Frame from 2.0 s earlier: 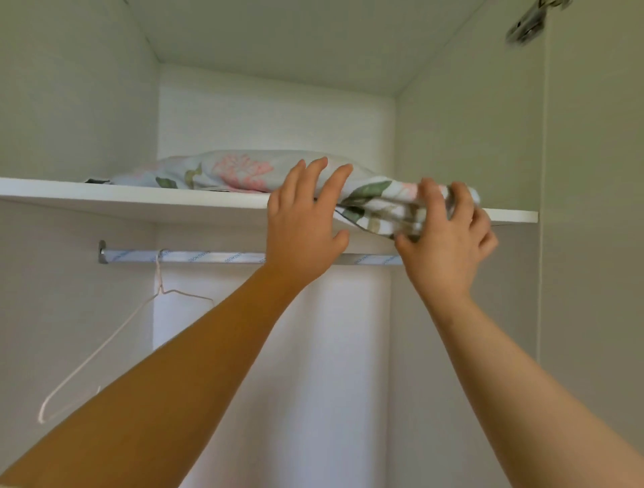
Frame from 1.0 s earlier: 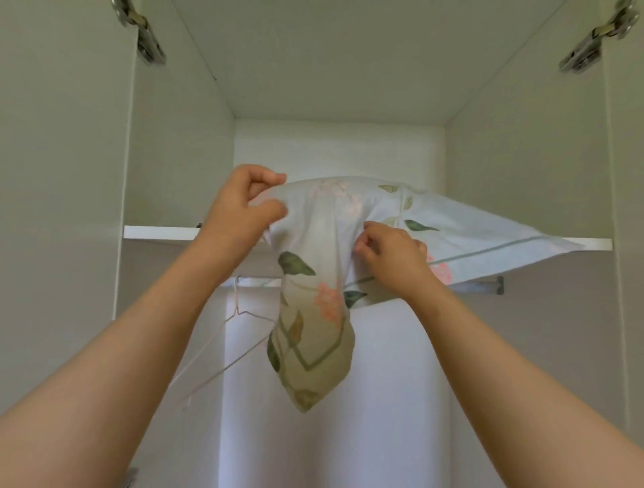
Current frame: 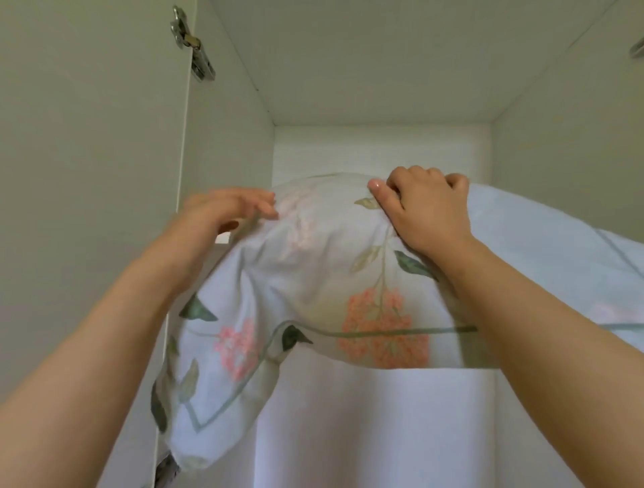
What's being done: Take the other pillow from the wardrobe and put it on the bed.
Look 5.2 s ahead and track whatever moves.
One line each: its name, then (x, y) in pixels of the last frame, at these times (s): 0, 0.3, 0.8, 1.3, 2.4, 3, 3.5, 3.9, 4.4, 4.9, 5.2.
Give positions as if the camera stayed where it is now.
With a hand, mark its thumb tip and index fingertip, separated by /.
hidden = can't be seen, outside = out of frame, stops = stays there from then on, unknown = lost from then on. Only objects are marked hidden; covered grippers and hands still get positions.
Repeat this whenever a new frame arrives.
floral pillow: (362, 267) (387, 287) (375, 313) (366, 317) (375, 321) outside outside outside outside outside outside
left hand: (260, 216)/(282, 219) (352, 200)/(328, 182) (303, 221)/(276, 216) (305, 183)/(263, 182) (341, 239)/(324, 230) (354, 385)/(335, 362) outside outside outside outside outside
right hand: (374, 176)/(387, 194) (368, 234)/(385, 275) (368, 189)/(374, 192) (367, 219)/(377, 203) (432, 225)/(497, 225) (463, 379)/(475, 375) outside outside outside outside outside

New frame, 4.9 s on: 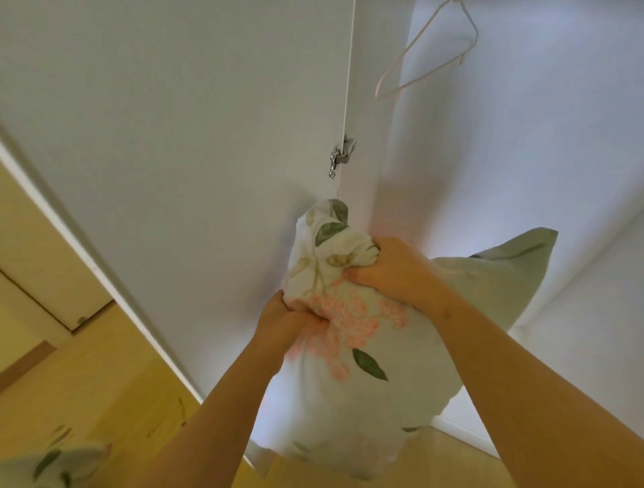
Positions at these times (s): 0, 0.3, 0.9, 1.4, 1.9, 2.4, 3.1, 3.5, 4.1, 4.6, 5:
floral pillow: (377, 362) (381, 398) (374, 484) outside outside outside outside outside outside outside outside
white wardrobe door: (196, 161) (196, 161) (229, 178) (305, 196) (421, 187) (441, 149) (447, 153) stops
left hand: (325, 316)/(313, 288) (289, 328)/(282, 312) (205, 360)/(187, 334) (318, 416)/(305, 393) (513, 404)/(478, 345) (557, 334)/(537, 270) (612, 398)/outside (642, 440)/outside outside outside (619, 485)/(597, 442)
right hand: (338, 270)/(352, 265) (331, 312)/(348, 315) (316, 378)/(333, 368) (409, 396)/(424, 405) (572, 409)/(590, 429) outside (638, 363)/outside outside unknown

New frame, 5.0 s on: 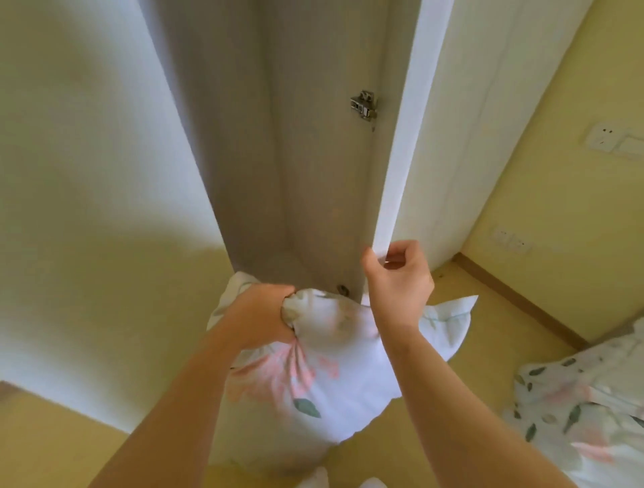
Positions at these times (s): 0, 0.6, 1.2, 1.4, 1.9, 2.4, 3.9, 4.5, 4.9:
floral pillow: (322, 377) (211, 358) (221, 340) (221, 341) (197, 394) outside hidden hidden hidden
white wardrobe door: (402, 141) (313, 127) (289, 125) (287, 132) (264, 199) hidden hidden hidden hidden
left hand: (305, 336)/(293, 316) (199, 321)/(188, 313) (205, 317)/(189, 312) (201, 326)/(184, 321) (163, 394)/(139, 396) outside unknown
right hand: (367, 245)/(383, 251) (229, 231)/(240, 183) (222, 228)/(216, 173) (224, 226)/(213, 177) (197, 369)/(171, 339) outside unknown

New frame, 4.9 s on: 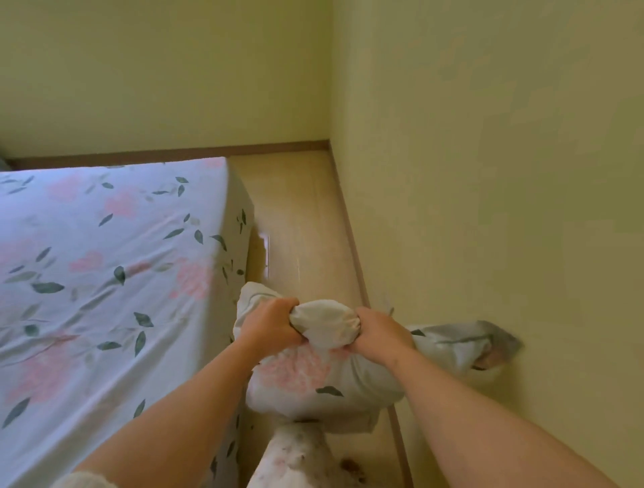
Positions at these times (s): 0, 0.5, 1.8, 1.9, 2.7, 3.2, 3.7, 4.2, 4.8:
floral pillow: (337, 372) (268, 226) (231, 81) (225, 78) (190, 64) (129, 56) (45, 59) outside outside
left hand: (310, 335)/(300, 322) (248, 204)/(243, 199) (219, 72)/(215, 70) (213, 73)/(208, 69) (173, 64)/(170, 69) (111, 57)/(103, 55) (25, 60)/(16, 55) outside outside
right hand: (332, 335)/(339, 325) (268, 203)/(273, 202) (232, 70)/(237, 71) (224, 69)/(228, 67) (182, 57)/(181, 58) (119, 50)/(118, 47) (34, 53)/(35, 46) outside outside

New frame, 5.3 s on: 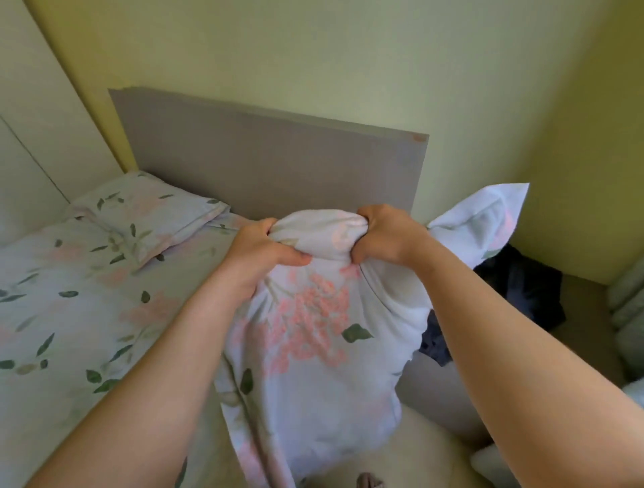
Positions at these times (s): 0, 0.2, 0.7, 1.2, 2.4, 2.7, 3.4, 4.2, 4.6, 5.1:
floral pillow: (327, 337) (340, 283) (301, 262) (258, 283) (261, 305) (252, 265) (258, 265) (264, 266) (268, 253) (270, 258)
left hand: (310, 259)/(302, 233) (320, 217)/(311, 189) (274, 209)/(254, 204) (233, 264)/(204, 245) (236, 306)/(232, 314) (212, 249)/(213, 257) (250, 276)/(234, 295) (266, 312)/(258, 323) (278, 297)/(260, 313) (284, 310)/(255, 314)
right hand: (351, 259)/(358, 240) (350, 222)/(350, 202) (299, 210)/(302, 191) (259, 257)/(249, 234) (275, 289)/(273, 289) (259, 235)/(255, 232) (276, 254)/(286, 242) (311, 273)/(316, 253) (321, 241)/(320, 237) (329, 274)/(337, 262)

